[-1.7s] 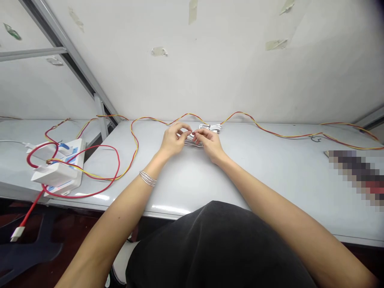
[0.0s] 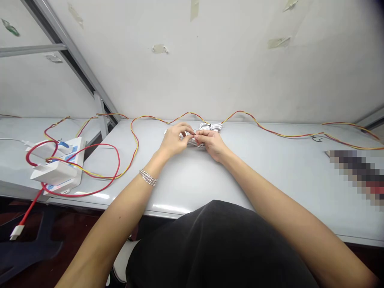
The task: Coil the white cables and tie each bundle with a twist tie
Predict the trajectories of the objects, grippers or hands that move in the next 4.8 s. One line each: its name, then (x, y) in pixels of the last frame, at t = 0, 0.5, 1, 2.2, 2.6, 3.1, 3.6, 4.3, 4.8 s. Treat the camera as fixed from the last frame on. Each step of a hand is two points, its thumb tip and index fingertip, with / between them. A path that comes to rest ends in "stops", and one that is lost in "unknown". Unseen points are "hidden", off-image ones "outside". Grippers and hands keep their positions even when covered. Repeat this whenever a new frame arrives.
left hand: (192, 136)/(194, 135) (191, 135)/(192, 135) (194, 135)/(192, 136) (194, 132)/(195, 133) (194, 131)/(193, 133) (197, 136)/(197, 136) (198, 136)/(196, 138) (199, 139)/(194, 142) (192, 139)/(193, 138)
right hand: (194, 139)/(196, 139) (195, 137)/(197, 138) (194, 135)/(198, 136) (195, 131)/(198, 139) (195, 133)/(197, 139) (196, 130)/(199, 137) (194, 130)/(198, 135) (193, 131)/(197, 137) (193, 133)/(197, 140)

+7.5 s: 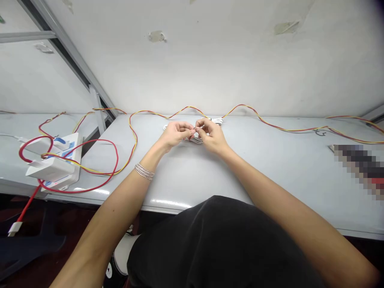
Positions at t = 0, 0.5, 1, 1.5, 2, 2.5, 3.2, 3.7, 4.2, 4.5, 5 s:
left hand: (200, 133)/(194, 133) (195, 132)/(192, 132) (188, 133)/(194, 132) (187, 133)/(194, 133) (189, 136)/(195, 134) (193, 135)/(195, 133) (195, 132)/(196, 135) stops

